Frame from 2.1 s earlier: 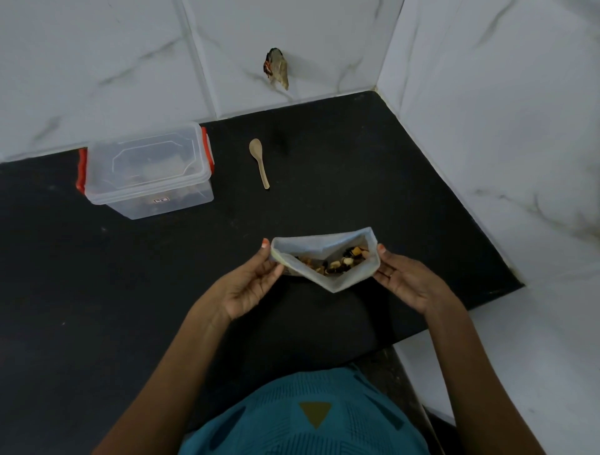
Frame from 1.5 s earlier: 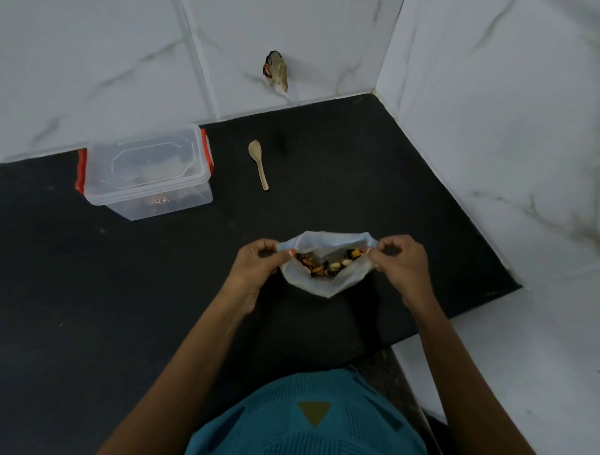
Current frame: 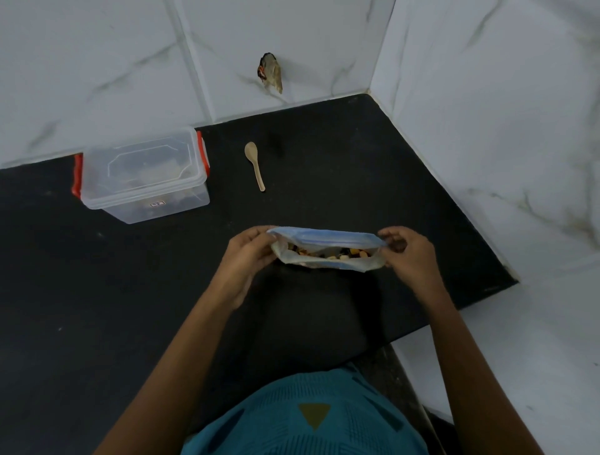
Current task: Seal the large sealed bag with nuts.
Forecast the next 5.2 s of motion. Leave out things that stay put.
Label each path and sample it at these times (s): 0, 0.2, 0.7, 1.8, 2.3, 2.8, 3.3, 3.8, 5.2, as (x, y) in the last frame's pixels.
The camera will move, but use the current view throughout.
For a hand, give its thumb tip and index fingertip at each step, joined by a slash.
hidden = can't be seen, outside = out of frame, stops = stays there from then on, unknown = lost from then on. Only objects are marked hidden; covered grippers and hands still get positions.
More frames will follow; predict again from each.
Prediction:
clear zip bag of nuts with blue seal: (328, 250) (327, 250) (324, 250) (329, 253) (333, 249) (335, 236) (337, 231) (333, 250) (329, 249)
left hand: (275, 235)/(284, 226) (279, 247)/(278, 227) (270, 231)/(267, 224) (274, 234)/(276, 230) (277, 235)/(283, 242) (272, 221)/(285, 226) (273, 215)/(283, 215) (278, 238)/(279, 232) (264, 221)/(264, 222)
right hand: (378, 248)/(375, 233) (382, 241)/(377, 229) (375, 246)/(378, 234) (387, 236)/(392, 234) (392, 230)/(384, 229) (408, 222)/(390, 217) (417, 222)/(397, 215) (386, 247)/(393, 233) (403, 234)/(403, 226)

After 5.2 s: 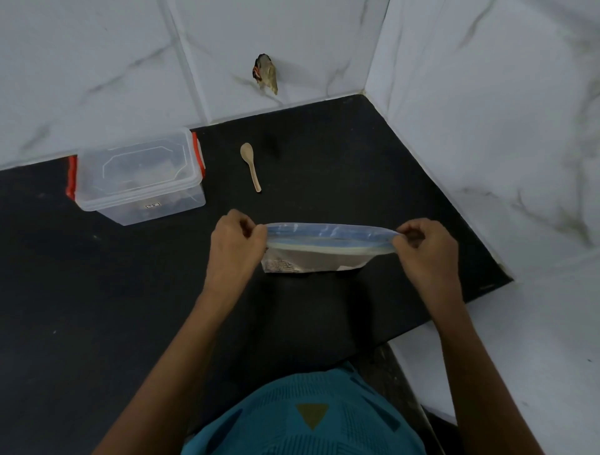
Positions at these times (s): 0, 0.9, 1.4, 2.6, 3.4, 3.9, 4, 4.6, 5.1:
clear zip bag of nuts with blue seal: (324, 249) (331, 234) (332, 242) (328, 252) (327, 251) (323, 249) (325, 249) (327, 247) (330, 241)
left hand: (260, 221)/(259, 223) (283, 230)/(285, 225) (285, 226)/(291, 227) (262, 208)/(270, 216) (263, 223)/(270, 212) (267, 217)/(272, 205) (270, 218)/(268, 194) (259, 205)/(271, 198) (268, 207)/(266, 192)
right hand: (398, 233)/(398, 226) (416, 227)/(387, 216) (387, 230)/(376, 224) (399, 227)/(403, 226) (397, 239)/(399, 231) (374, 232)/(371, 224) (376, 231)/(374, 222) (406, 245)/(396, 233) (369, 223)/(367, 207)

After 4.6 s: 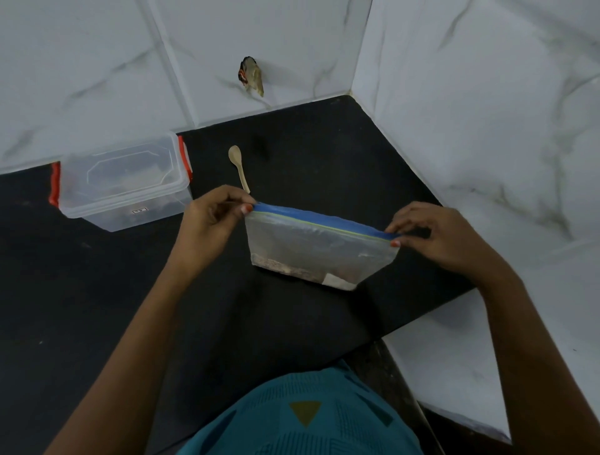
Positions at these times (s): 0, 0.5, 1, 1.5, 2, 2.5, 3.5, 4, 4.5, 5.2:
clear zip bag of nuts with blue seal: (315, 247) (317, 241) (318, 248) (323, 244) (316, 241) (316, 241) (306, 241) (315, 239) (319, 236) (328, 233)
left hand: (245, 207)/(257, 200) (255, 209)/(252, 194) (256, 231)/(251, 215) (259, 232)/(258, 225) (255, 232)/(253, 226) (248, 230)/(248, 224) (387, 204)/(386, 203) (400, 210)/(395, 186) (363, 205)/(368, 197) (373, 198)/(380, 189)
right hand: (393, 243)/(383, 231) (355, 222)/(353, 207) (253, 213)/(252, 210) (265, 200)/(257, 198) (304, 189)/(295, 177) (371, 225)/(362, 208) (375, 230)/(376, 220) (386, 223)/(392, 208) (392, 219)/(396, 204) (387, 216)/(394, 201)

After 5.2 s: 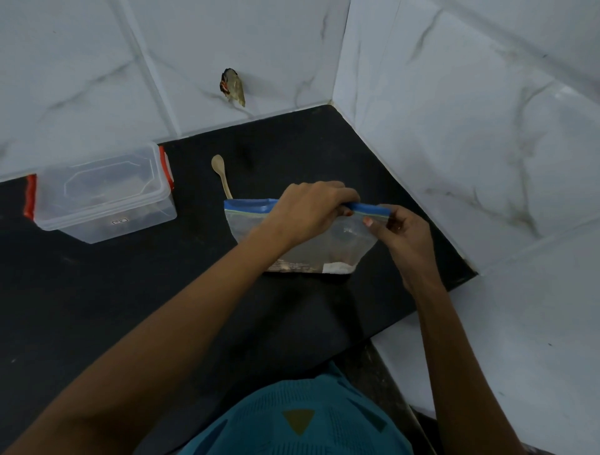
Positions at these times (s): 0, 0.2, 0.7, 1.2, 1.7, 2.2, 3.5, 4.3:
left hand: (350, 202)/(357, 194) (349, 214)/(354, 202) (333, 210)/(339, 200) (324, 219)/(326, 196) (317, 214)/(314, 203) (279, 212)/(278, 203) (263, 210)/(265, 196) (261, 211)/(263, 201)
right hand: (364, 220)/(371, 205) (365, 221)/(366, 210) (371, 220)/(373, 201) (349, 219)/(352, 215) (330, 220)/(327, 196) (324, 214)/(320, 206) (275, 212)/(272, 203) (279, 204)/(275, 199)

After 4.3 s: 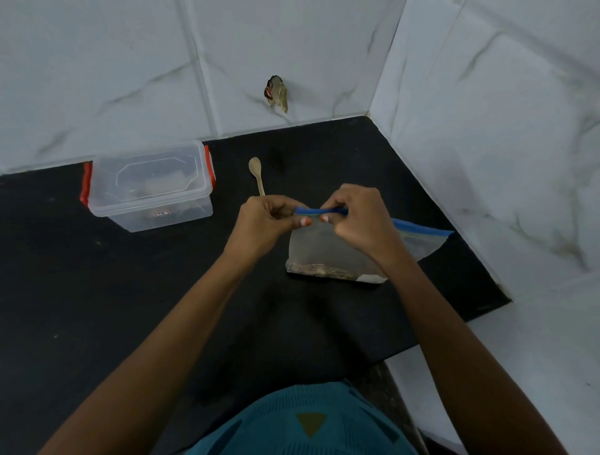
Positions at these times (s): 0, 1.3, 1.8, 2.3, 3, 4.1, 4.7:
clear zip bag of nuts with blue seal: (348, 247) (347, 243) (339, 241) (337, 243) (333, 250) stops
left hand: (306, 217)/(310, 208) (331, 200)/(336, 193) (320, 215)/(320, 202) (314, 221)/(322, 203) (296, 228)/(300, 223) (294, 245)/(300, 228) (292, 236)/(297, 226)
right hand: (322, 212)/(318, 206) (358, 232)/(355, 204) (393, 223)/(410, 214) (388, 233)/(387, 218) (388, 230)/(391, 223) (387, 247)/(385, 236) (386, 243)/(381, 233)

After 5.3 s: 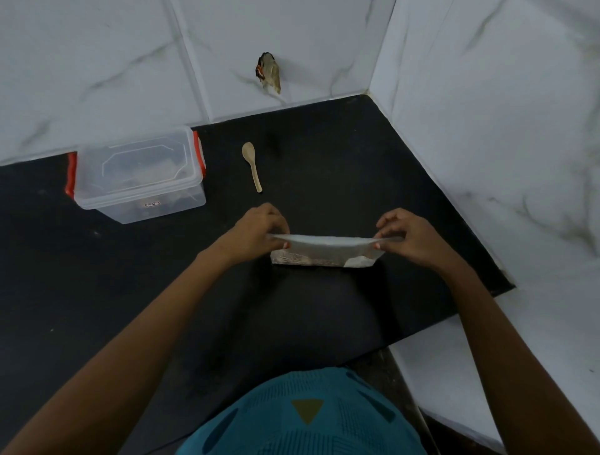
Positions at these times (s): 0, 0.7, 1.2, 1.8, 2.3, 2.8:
clear zip bag of nuts with blue seal: (326, 250) (325, 255) (323, 257) (324, 256) (317, 214) (310, 170)
left hand: (286, 242)/(289, 232) (280, 241)/(284, 239) (282, 246)/(284, 246) (284, 242)/(277, 250) (275, 194)/(277, 198) (284, 139)/(283, 139)
right hand: (374, 246)/(371, 239) (371, 247)/(365, 241) (364, 254)/(365, 250) (365, 236)/(362, 244) (361, 214)/(358, 222) (329, 184)/(329, 185)

